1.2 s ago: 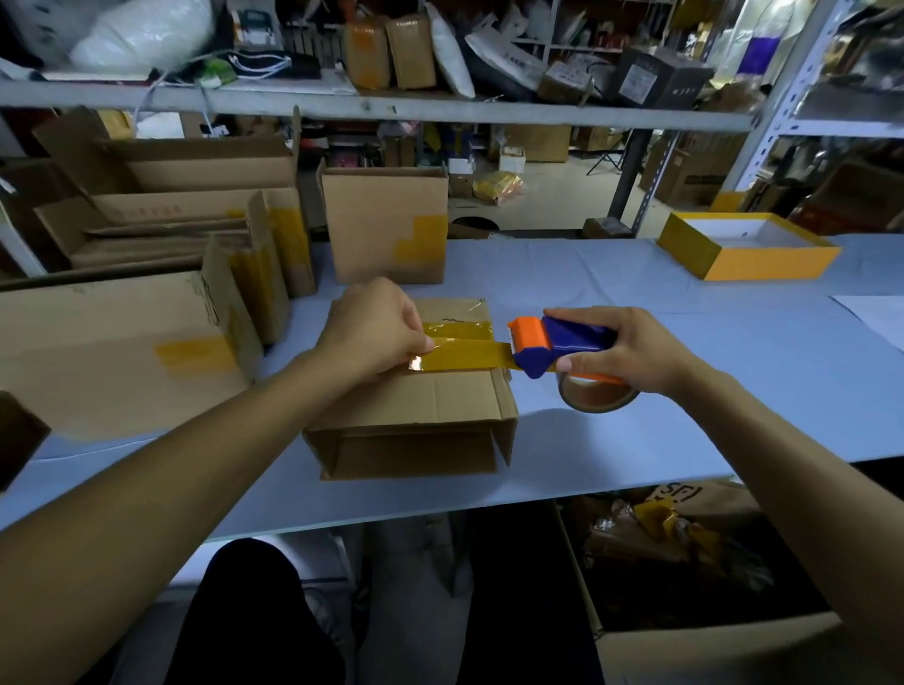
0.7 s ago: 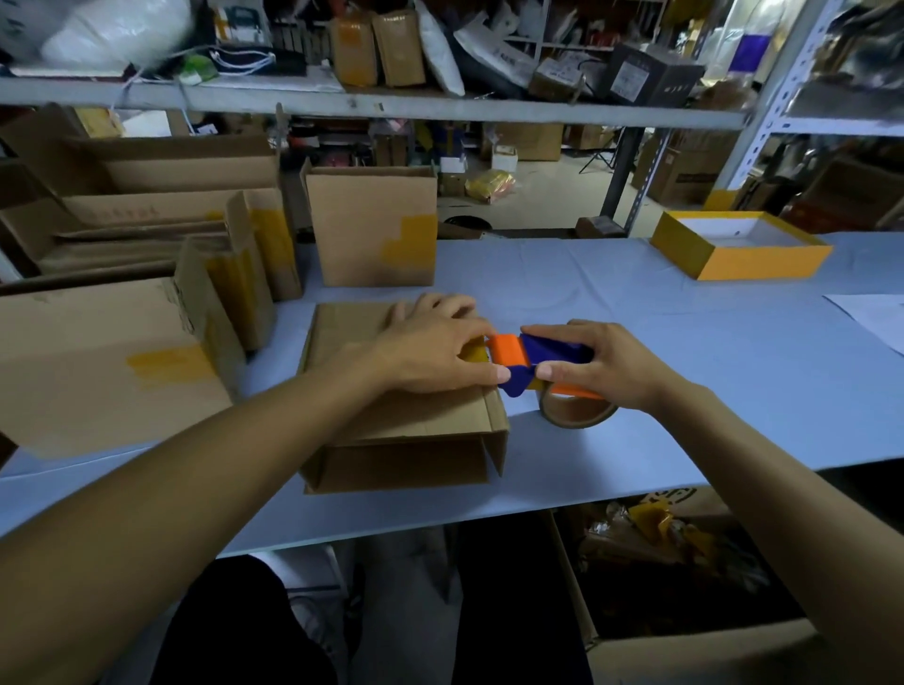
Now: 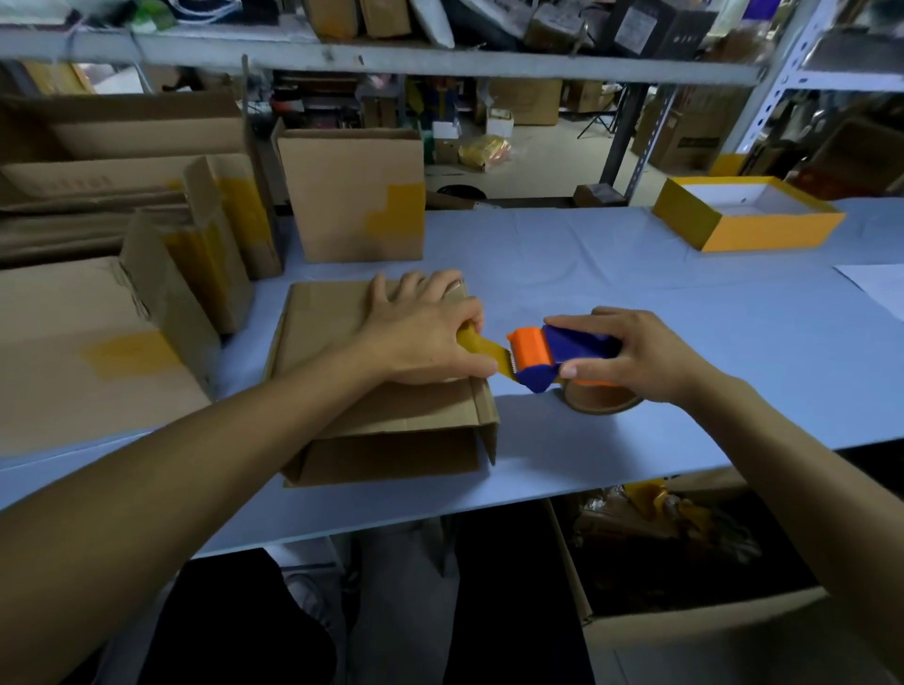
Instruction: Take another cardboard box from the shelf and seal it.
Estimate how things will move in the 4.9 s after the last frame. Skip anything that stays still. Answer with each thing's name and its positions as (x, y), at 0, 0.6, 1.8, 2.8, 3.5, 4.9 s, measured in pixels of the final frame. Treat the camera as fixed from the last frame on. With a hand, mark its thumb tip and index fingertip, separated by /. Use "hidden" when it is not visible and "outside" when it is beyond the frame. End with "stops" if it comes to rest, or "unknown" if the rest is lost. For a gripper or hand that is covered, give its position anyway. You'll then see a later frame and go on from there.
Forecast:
small brown cardboard box: (386, 379) (382, 380) (385, 380) (381, 379) (345, 354) (374, 325)
blue and orange tape dispenser: (571, 360) (543, 363) (531, 337) (566, 305) (562, 339) (562, 339)
left hand: (494, 365)/(477, 337) (496, 370)/(483, 355) (494, 371)/(480, 369) (503, 368)/(481, 346) (403, 377)/(397, 302) (371, 358)/(361, 322)
right hand: (564, 363)/(550, 317) (519, 365)/(502, 324) (508, 353)/(497, 298) (569, 326)/(563, 275) (437, 333)/(413, 307) (366, 349)/(372, 294)

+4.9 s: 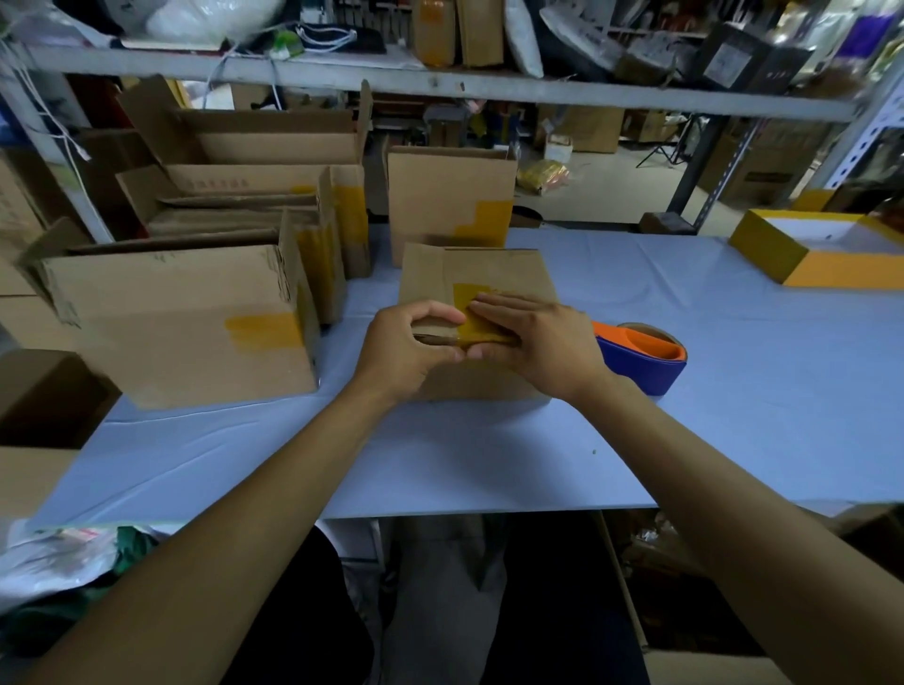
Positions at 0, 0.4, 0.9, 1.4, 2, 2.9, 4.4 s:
small brown cardboard box: (475, 323) (473, 324) (473, 325) (470, 324) (484, 303) (509, 273) (448, 239)
left hand: (468, 354)/(463, 320) (460, 364)/(454, 304) (468, 361)/(452, 303) (459, 349)/(453, 309) (476, 303)/(453, 234) (484, 266)/(446, 194) (418, 320)/(397, 295)
right hand: (469, 344)/(471, 296) (470, 353)/(470, 299) (469, 344)/(470, 300) (473, 342)/(468, 303) (473, 391)/(486, 275) (519, 317)/(571, 237) (505, 284)/(514, 281)

